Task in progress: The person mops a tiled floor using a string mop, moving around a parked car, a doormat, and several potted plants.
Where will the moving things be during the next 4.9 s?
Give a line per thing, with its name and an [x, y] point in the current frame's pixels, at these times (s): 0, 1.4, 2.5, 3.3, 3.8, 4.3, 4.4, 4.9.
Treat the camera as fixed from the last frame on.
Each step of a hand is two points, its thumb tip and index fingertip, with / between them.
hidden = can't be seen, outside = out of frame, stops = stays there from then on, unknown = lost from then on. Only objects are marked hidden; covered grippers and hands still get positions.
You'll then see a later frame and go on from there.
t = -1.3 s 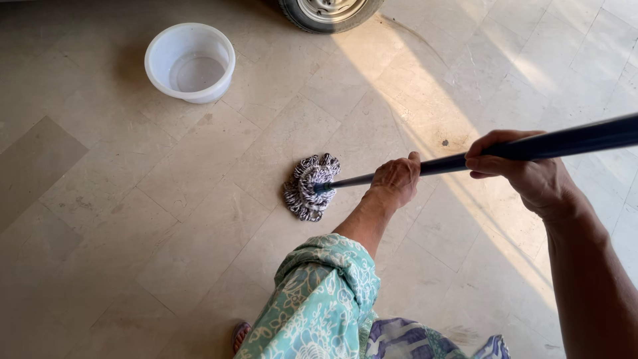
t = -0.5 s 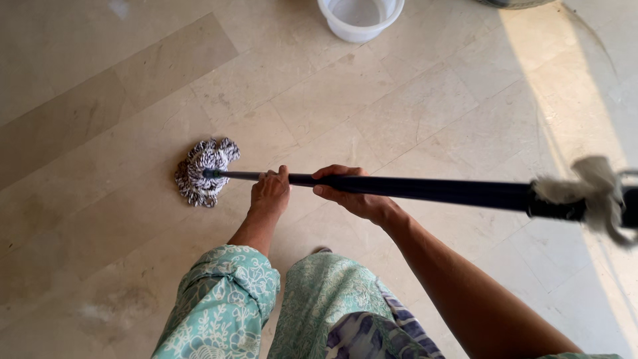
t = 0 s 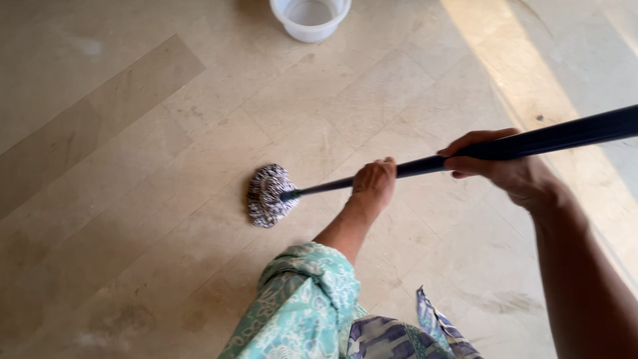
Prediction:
string mop with blue handle: [409, 169] [54, 207] outside outside outside outside outside outside
left hand: [385, 170]/[385, 167] [91, 199]/[103, 194] outside outside outside outside outside outside
right hand: [448, 164]/[445, 153] [1, 228]/outside outside [4, 254]/[13, 251] outside outside outside outside

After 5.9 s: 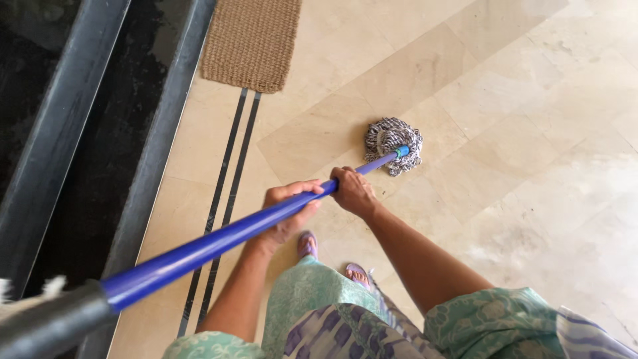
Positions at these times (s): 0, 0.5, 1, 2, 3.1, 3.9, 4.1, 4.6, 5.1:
string mop with blue handle: [328, 186] [310, 275] outside [393, 352] [603, 280] [579, 154] [554, 176] [527, 309] outside
left hand: [317, 203]/[320, 191] [291, 311]/[292, 296] outside outside [561, 296]/[557, 255] [545, 153]/[536, 163] [524, 172]/[513, 175] [490, 299]/[484, 299] outside
right hand: [331, 189]/[335, 182] [319, 259]/[319, 254] outside [391, 326]/[388, 324] outside outside [629, 145]/[628, 154] [589, 320]/[580, 319] outside

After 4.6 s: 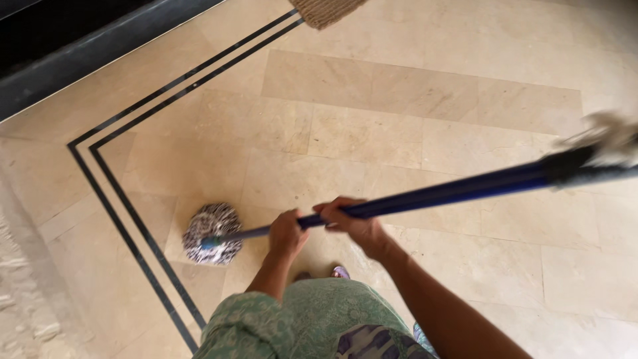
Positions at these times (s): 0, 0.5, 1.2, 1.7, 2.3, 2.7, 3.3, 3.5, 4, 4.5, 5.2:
string mop with blue handle: [310, 220] [250, 267] [399, 257] [196, 337] [50, 274] [18, 204] [35, 278] [44, 308] outside outside outside
left hand: [305, 224]/[300, 220] [255, 265]/[245, 257] [381, 250]/[375, 248] [209, 334]/[189, 322] [92, 271]/[97, 264] [61, 210]/[61, 201] [64, 265]/[59, 255] [77, 292]/[75, 284] outside outside outside
right hand: [324, 213]/[322, 214] [273, 270]/[268, 261] [487, 262]/[485, 265] [199, 353]/[195, 350] [1, 259]/outside outside [2, 321]/outside outside outside outside outside

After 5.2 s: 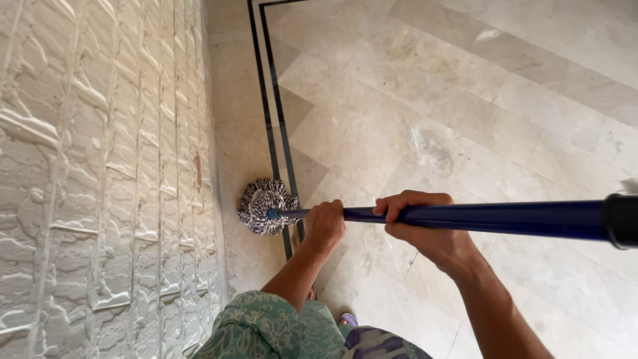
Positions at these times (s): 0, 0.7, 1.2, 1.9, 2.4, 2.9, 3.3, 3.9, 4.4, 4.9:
string mop with blue handle: [354, 214] [329, 118] [335, 120] [412, 249] outside outside outside [355, 308] outside outside
left hand: [338, 216]/[336, 215] [320, 121]/[323, 120] [324, 129]/[325, 121] [384, 236]/[385, 236] [393, 334]/[392, 331] outside outside [333, 285]/[334, 276] [416, 330]/[415, 327] outside
right hand: [387, 225]/[387, 221] [333, 123]/[333, 118] [343, 129]/[342, 125] [452, 289]/[453, 291] outside outside outside outside outside outside

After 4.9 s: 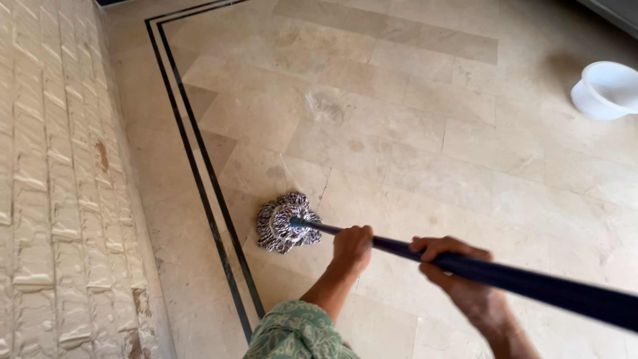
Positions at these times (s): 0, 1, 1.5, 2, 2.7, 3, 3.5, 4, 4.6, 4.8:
string mop with blue handle: [384, 244] [303, 146] [391, 110] [482, 99] [342, 104] [238, 123] [222, 137] [290, 204] [330, 148] [369, 116]
left hand: [366, 240]/[365, 240] [291, 154]/[291, 154] [370, 130]/[370, 129] [455, 117]/[453, 115] [331, 130]/[328, 127] [231, 147]/[230, 144] [222, 159]/[216, 158] [282, 230]/[278, 233] [312, 169]/[314, 171] [350, 136]/[353, 139]
right hand: [423, 266]/[426, 258] [322, 150]/[323, 144] [429, 97]/[429, 90] [523, 89]/[526, 83] [375, 82]/[376, 73] [255, 105]/[255, 98] [242, 119]/[241, 110] [319, 177]/[319, 168] [368, 121]/[370, 115] [409, 87]/[410, 80]

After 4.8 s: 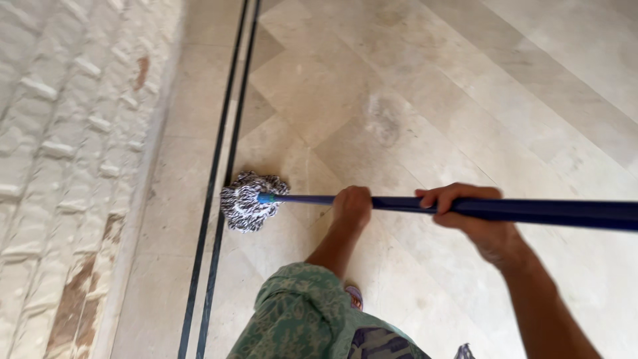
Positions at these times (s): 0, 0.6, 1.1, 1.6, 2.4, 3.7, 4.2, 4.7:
string mop with blue handle: [383, 202] [417, 220] [634, 339] [592, 319] outside outside outside outside
left hand: [361, 197]/[364, 200] [391, 220]/[385, 215] [568, 316]/[560, 312] [524, 298]/[523, 293] [599, 244]/[595, 245] outside outside outside
right hand: [435, 220]/[440, 215] [467, 248]/[472, 247] outside outside outside outside outside outside

